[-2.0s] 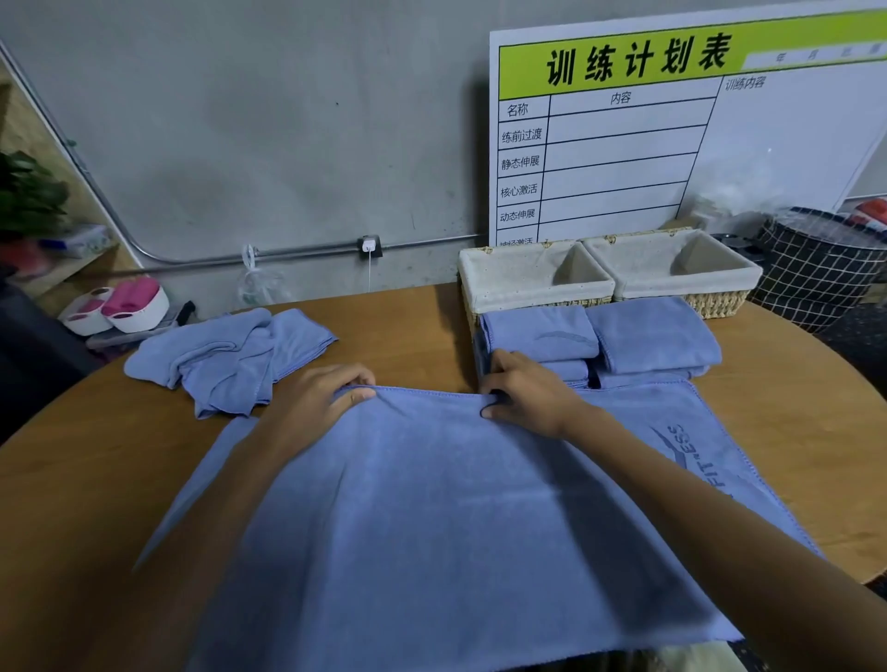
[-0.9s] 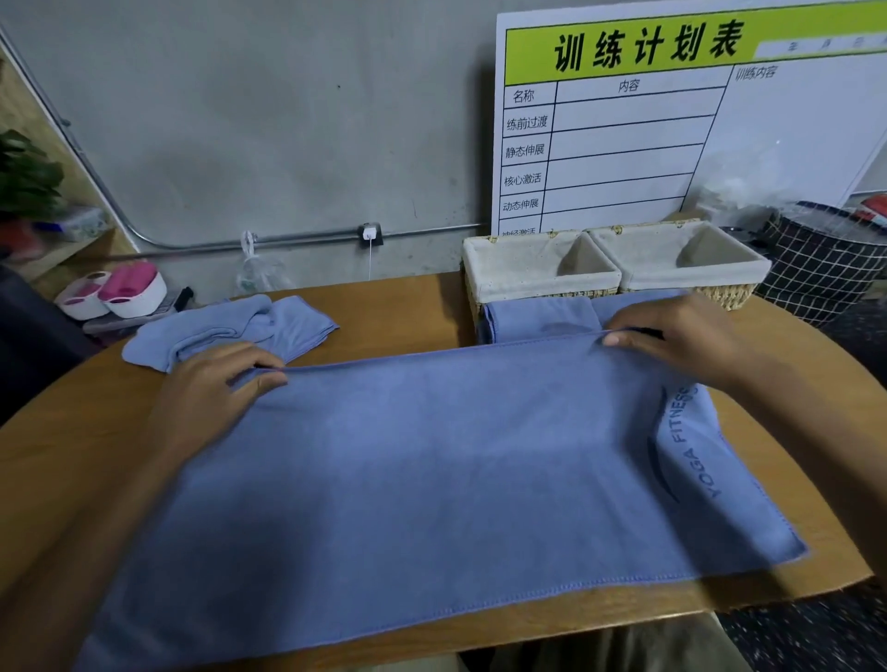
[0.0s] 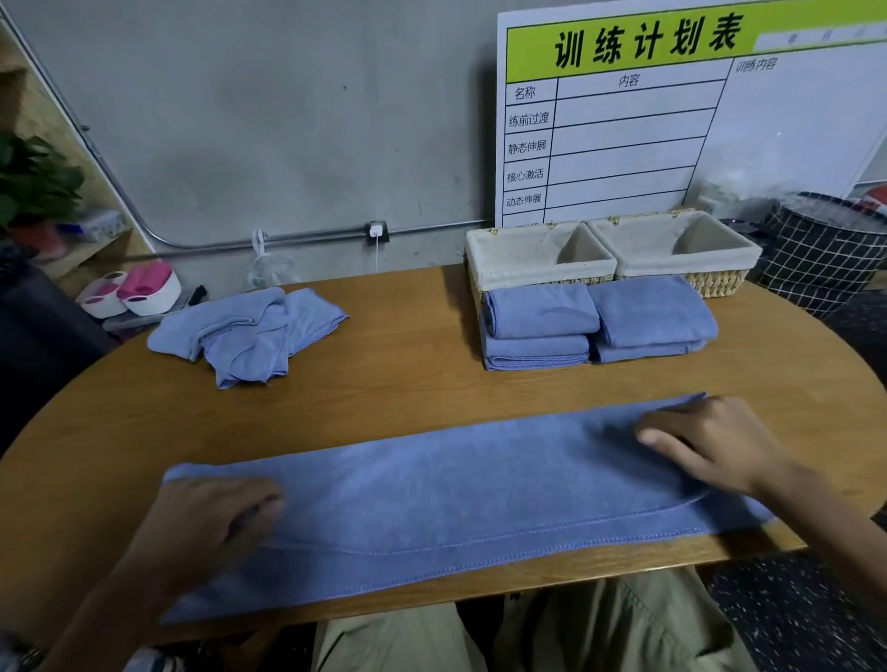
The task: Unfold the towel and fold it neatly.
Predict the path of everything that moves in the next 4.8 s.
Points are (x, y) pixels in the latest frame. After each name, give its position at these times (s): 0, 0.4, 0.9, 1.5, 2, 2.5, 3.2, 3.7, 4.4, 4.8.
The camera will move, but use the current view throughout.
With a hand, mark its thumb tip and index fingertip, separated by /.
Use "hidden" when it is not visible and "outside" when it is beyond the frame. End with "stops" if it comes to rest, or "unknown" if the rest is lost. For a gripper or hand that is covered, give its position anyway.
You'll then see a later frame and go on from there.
blue towel: (464, 499) (454, 502) (457, 496) (470, 449) (469, 449) (466, 446) (465, 447) (465, 454) (466, 461) (469, 462)
left hand: (277, 494)/(274, 511) (212, 507)/(195, 518) (346, 473)/(335, 456) (246, 446)/(245, 426) (369, 493)/(369, 479) (348, 485)/(366, 473) (360, 480)/(364, 476) (333, 505)/(334, 507) (342, 533)/(316, 522) (345, 454)/(354, 466)
right hand: (648, 425)/(644, 440) (645, 413)/(677, 420) (570, 417)/(583, 416) (645, 391)/(656, 392) (560, 485)/(563, 464) (554, 470)/(558, 458) (553, 462)/(544, 452) (572, 465)/(563, 463) (562, 489)/(578, 486) (592, 440)/(607, 464)

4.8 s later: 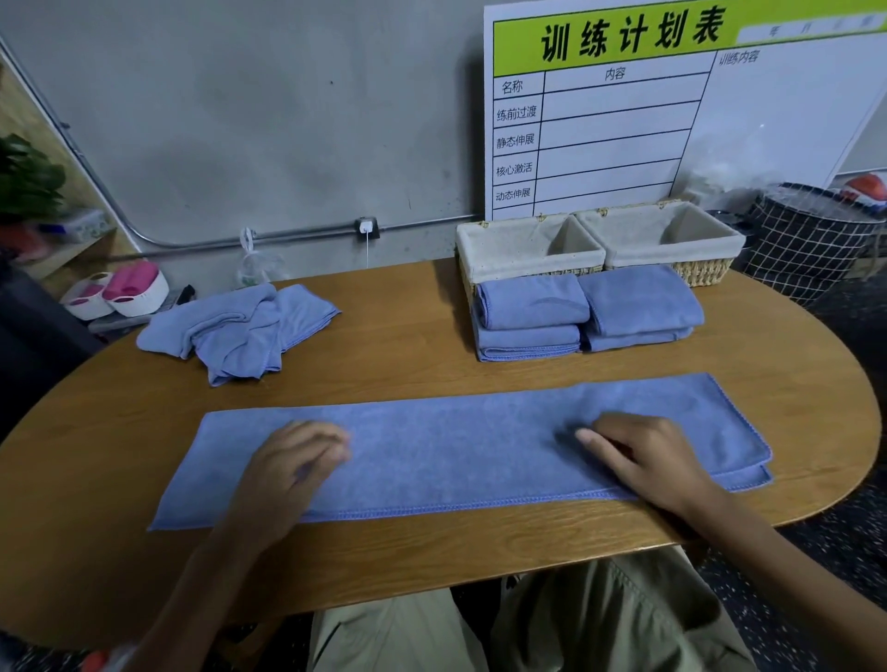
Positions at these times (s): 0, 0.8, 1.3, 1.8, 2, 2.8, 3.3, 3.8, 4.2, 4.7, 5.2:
blue towel: (464, 450) (451, 443) (443, 446) (444, 449) (446, 446) (458, 448) (464, 448) (464, 449) (468, 448) stops
left hand: (342, 445)/(351, 458) (368, 455)/(351, 423) (656, 460)/(639, 441) (632, 471)/(620, 456) (623, 467)/(625, 454) (661, 450)/(636, 448) (645, 481)/(620, 472) (688, 479)/(684, 463) (798, 470)/(759, 433) (761, 456)/(810, 430) (773, 424)/(751, 423)
right hand: (584, 426)/(600, 449) (649, 429)/(637, 389) (709, 441)/(696, 433) (707, 446)/(697, 435) (685, 456)/(676, 434) (759, 433)/(738, 421) (771, 463)/(735, 464) (691, 374)/(694, 376) (699, 355)/(700, 359) (711, 356)/(701, 360) (736, 345)/(707, 356)

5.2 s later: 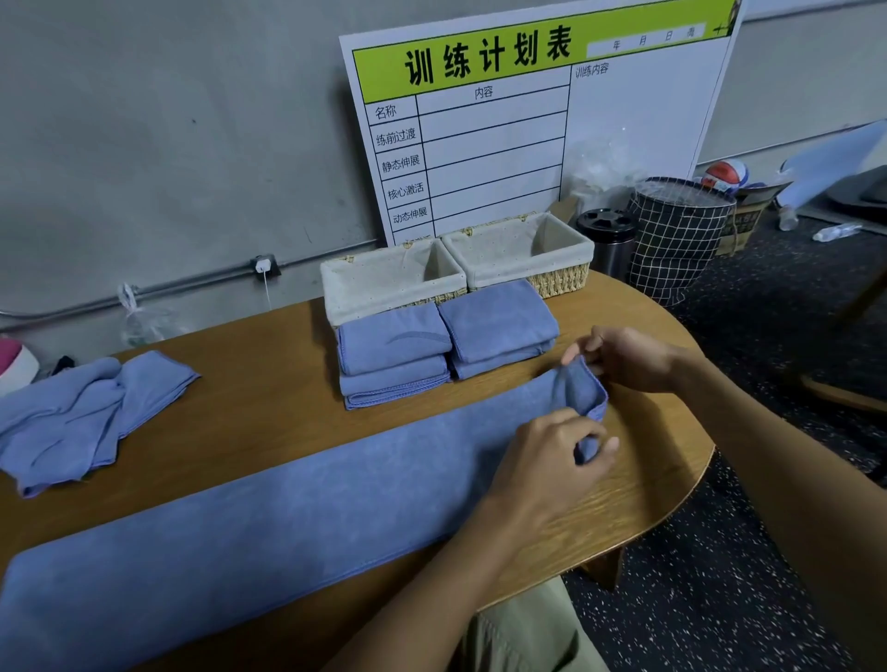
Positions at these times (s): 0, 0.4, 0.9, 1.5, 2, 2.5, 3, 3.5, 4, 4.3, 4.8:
blue towel: (333, 513) (329, 513) (319, 522) (216, 547) (109, 571) (130, 593) (195, 575) (195, 565) (162, 568) (192, 542) (157, 546)
left hand: (611, 437)/(599, 436) (511, 416)/(506, 424) (352, 439)/(324, 443) (156, 522)/(129, 556) outside outside (157, 549)/(179, 504) (106, 562)/(85, 532) (353, 582)/(297, 575) (350, 566)/(320, 566) (282, 542)/(273, 566)
right hand: (588, 353)/(564, 368) (543, 357)/(535, 358) (349, 343)/(356, 360) (197, 406)/(214, 417) (5, 438)/(20, 449) outside/(3, 524) (251, 434)/(259, 427) (290, 434)/(299, 437) (296, 464)/(317, 462) (313, 452)/(327, 442) (306, 434)/(300, 426)

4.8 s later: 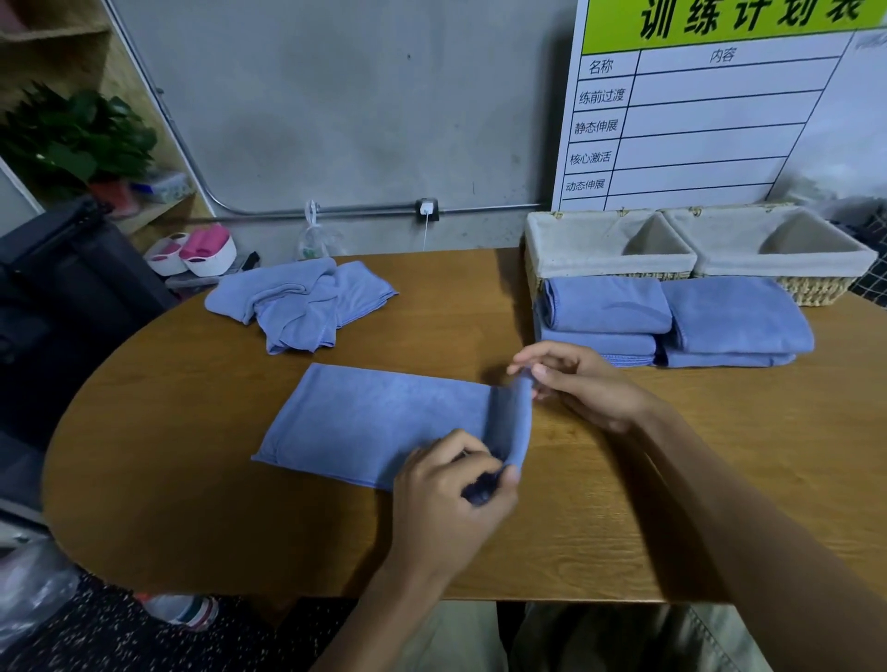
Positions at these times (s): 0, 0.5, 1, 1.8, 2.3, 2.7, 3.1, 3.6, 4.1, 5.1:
blue towel: (395, 427) (378, 419) (367, 423) (392, 422) (385, 409) (375, 402) (378, 370) (385, 374) (388, 373) (494, 404)
left hand: (508, 463)/(494, 480) (379, 429)/(378, 456) (379, 456)/(381, 447) (406, 500)/(402, 461) (383, 467)/(388, 442) (369, 470)/(350, 393) (343, 367)/(302, 326) (342, 353)/(330, 337) (371, 371)/(364, 347) (452, 387)/(429, 361)
right hand: (528, 373)/(514, 364) (436, 343)/(427, 329) (400, 367)/(403, 362) (449, 414)/(449, 393) (442, 484)/(419, 415) (419, 424)/(415, 406) (418, 341)/(413, 354) (419, 323)/(436, 318) (405, 356)/(405, 333) (530, 395)/(533, 362)

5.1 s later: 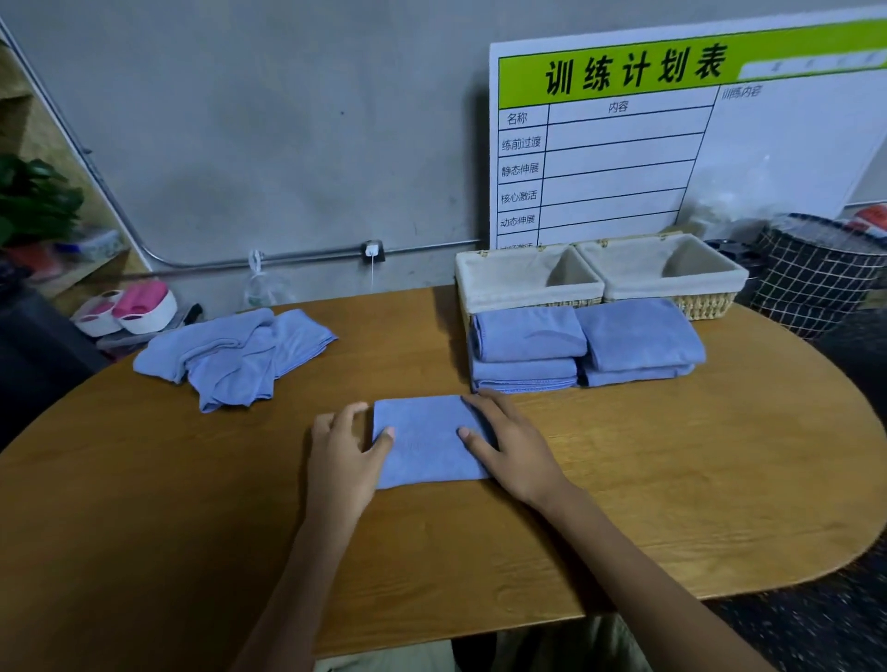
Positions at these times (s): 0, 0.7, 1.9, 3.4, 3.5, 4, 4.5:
blue towel: (430, 439) (426, 435) (416, 365) stops
blue towel: (202, 342) (202, 342) (203, 342) (265, 456) (272, 456) (285, 442) (319, 401)
left hand: (389, 427)/(366, 403) (404, 428)/(370, 386) (260, 348)/(249, 338) (270, 427)/(269, 442) (280, 403)/(293, 406) (299, 368)/(286, 380) (286, 259)/(285, 262)
right hand: (463, 427)/(466, 394) (452, 427)/(457, 395) (418, 384)/(413, 375) (353, 388)/(347, 379) (341, 405)/(341, 386) (311, 363)/(312, 363) (329, 278)/(346, 283)

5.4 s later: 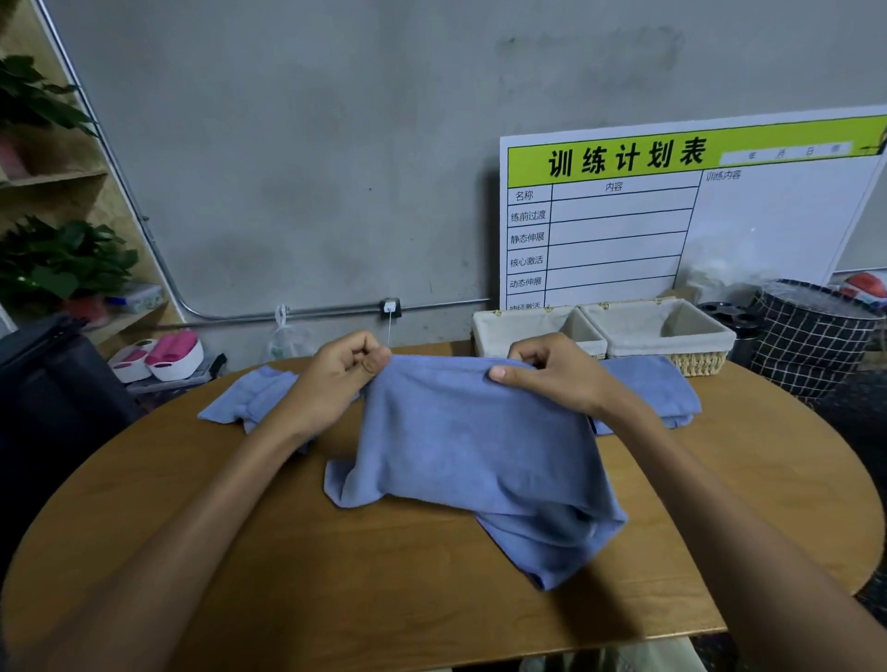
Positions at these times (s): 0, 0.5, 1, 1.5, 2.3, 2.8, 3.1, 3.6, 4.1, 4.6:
blue towel: (478, 450) (474, 428) (476, 562) (479, 560) (501, 555) (506, 552) (496, 555) (488, 553) (473, 557) (467, 558)
left hand: (394, 348)/(374, 372) (367, 327)/(343, 331) (397, 497)/(392, 484) (412, 498)/(390, 464) (273, 519)/(251, 505) (261, 566)/(232, 553) (248, 562)/(235, 532) (242, 550)/(236, 542) (335, 543)/(317, 520) (427, 508)/(413, 475)
right hand: (492, 370)/(540, 383) (541, 316)/(593, 331) (553, 466)/(558, 463) (545, 470)/(544, 459) (548, 467)/(548, 450) (392, 527)/(386, 513) (304, 562)/(306, 542) (342, 516)/(336, 509) (558, 466)/(553, 450) (676, 466)/(670, 456)

